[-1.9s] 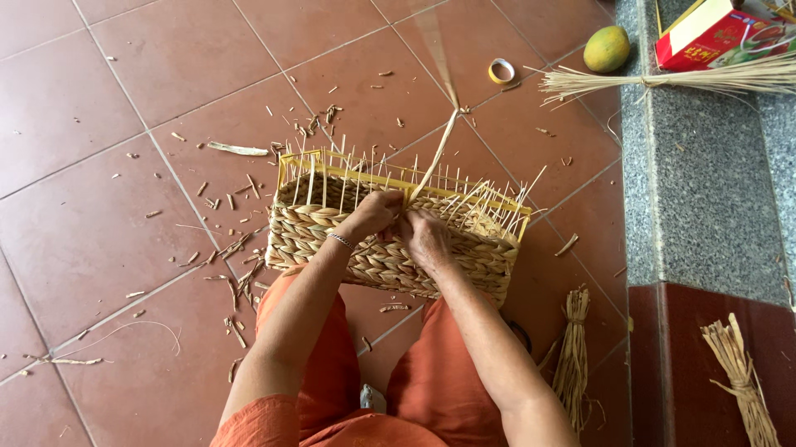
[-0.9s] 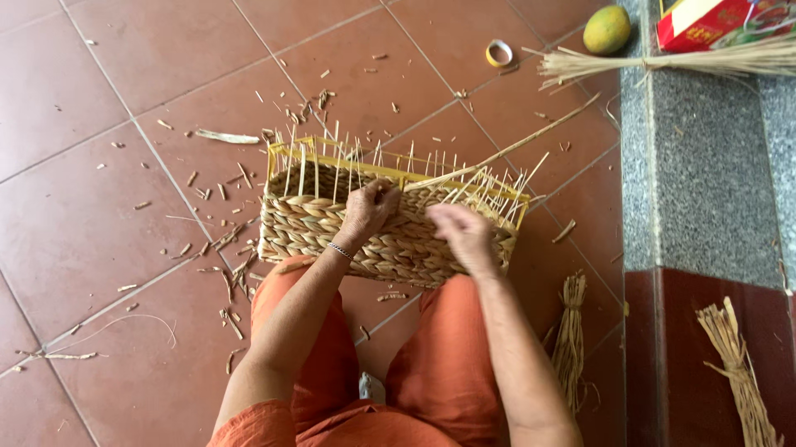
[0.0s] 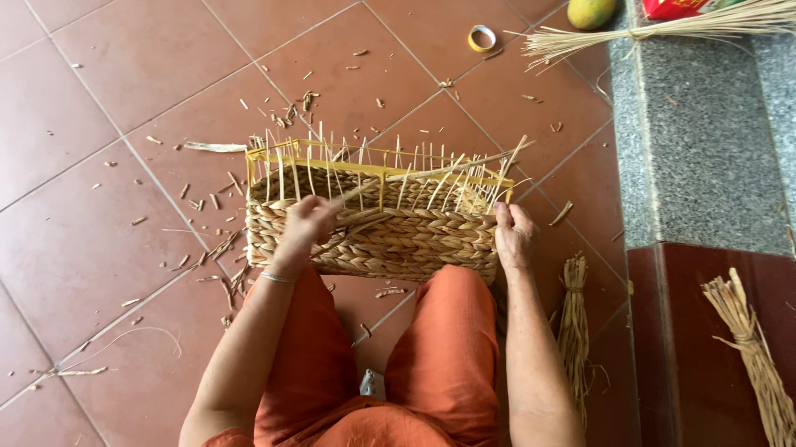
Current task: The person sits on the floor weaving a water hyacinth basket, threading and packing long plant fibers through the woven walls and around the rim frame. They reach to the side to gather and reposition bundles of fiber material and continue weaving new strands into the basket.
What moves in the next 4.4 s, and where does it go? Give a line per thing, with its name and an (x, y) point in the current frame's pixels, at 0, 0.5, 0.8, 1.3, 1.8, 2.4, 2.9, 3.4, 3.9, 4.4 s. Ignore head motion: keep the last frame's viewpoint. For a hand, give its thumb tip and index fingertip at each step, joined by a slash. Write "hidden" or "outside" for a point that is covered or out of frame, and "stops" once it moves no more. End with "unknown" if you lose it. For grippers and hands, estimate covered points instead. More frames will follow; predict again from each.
long water hyacinth strand: (423, 173) (315, 190) (289, 181) (247, 201) (223, 219) (222, 233) (248, 229) stops
tied bundle of water hyacinth fibers: (573, 328) (573, 328) (573, 328) (573, 328) (573, 328) (570, 357) (566, 319) (565, 302) (546, 298) (539, 295)
left hand: (335, 203)/(335, 205) (300, 202)/(302, 204) (247, 192)/(259, 202) (226, 207)/(220, 198) (220, 210)/(222, 204) (203, 224)/(205, 210) (393, 301)/(407, 271) (535, 296)/(528, 294) (527, 295)/(517, 287) (523, 288)/(517, 281)
right hand: (500, 204)/(499, 207) (500, 201)/(499, 206) (499, 203)/(499, 210) (496, 207)/(496, 209) (529, 318)/(535, 316) (531, 341)/(577, 339) (553, 317)/(553, 310) (545, 311)/(544, 294) (533, 304)/(533, 289) (528, 303)/(527, 288)

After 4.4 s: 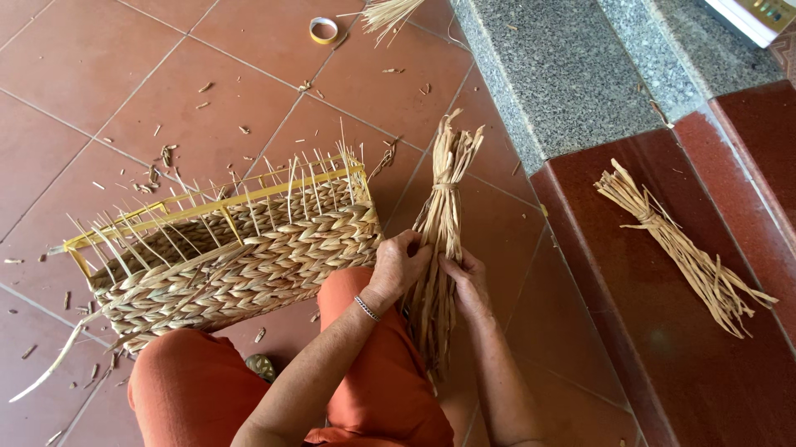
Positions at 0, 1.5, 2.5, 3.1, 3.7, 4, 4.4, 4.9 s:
woven basket with yellow frame: (231, 257) (231, 257) (231, 257) (231, 257) (231, 257) (231, 257) (252, 225) (267, 224)
tied bundle of water hyacinth fibers: (439, 248) (448, 262) (521, 255) stops
pair of water hyacinth strands: hidden hidden (407, 243) (400, 253) (56, 280) (71, 277) (86, 274) (142, 278)
left hand: (427, 247)/(421, 243) (440, 271)/(431, 276) (403, 255)/(419, 262) (346, 239)/(356, 212) outside unknown
right hand: (444, 258)/(441, 244) (474, 208)/(459, 211) (452, 215)/(435, 211) (387, 211)/(375, 222) (331, 220)/(322, 219) (307, 218)/(302, 217) (278, 229)/(269, 226) (286, 233)/(275, 228)

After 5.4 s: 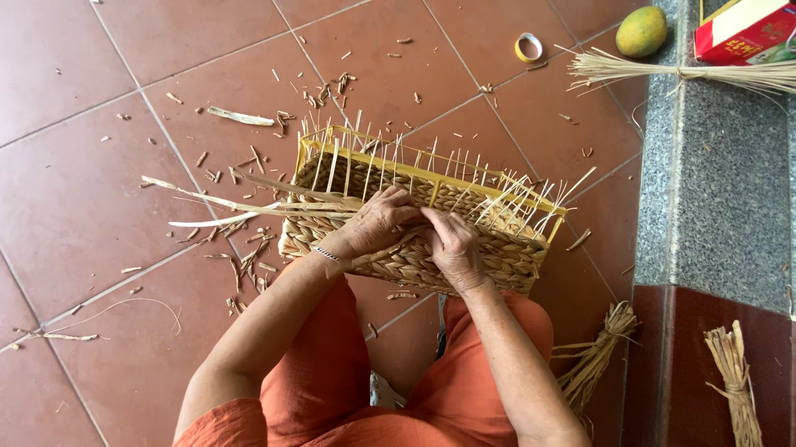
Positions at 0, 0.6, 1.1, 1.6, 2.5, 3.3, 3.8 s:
long water hyacinth strand: (264, 214) (264, 214) (280, 245) (269, 248) (250, 263) (282, 204) (290, 229)
pair of water hyacinth strands: (296, 205) (293, 219) (308, 220) (387, 176) (302, 250) (254, 186) (327, 118)
left hand: (418, 232)/(423, 217) (406, 207)/(400, 191) (396, 193)/(389, 189) (389, 220)/(387, 219) (365, 219)/(369, 211) (365, 204)/(362, 201) (382, 198)/(381, 197)
right hand: (432, 225)/(424, 208) (417, 211)/(416, 206) (421, 216)/(417, 204) (413, 210)/(417, 202) (399, 204)/(406, 206) (396, 222)/(395, 206) (401, 213)/(399, 207)

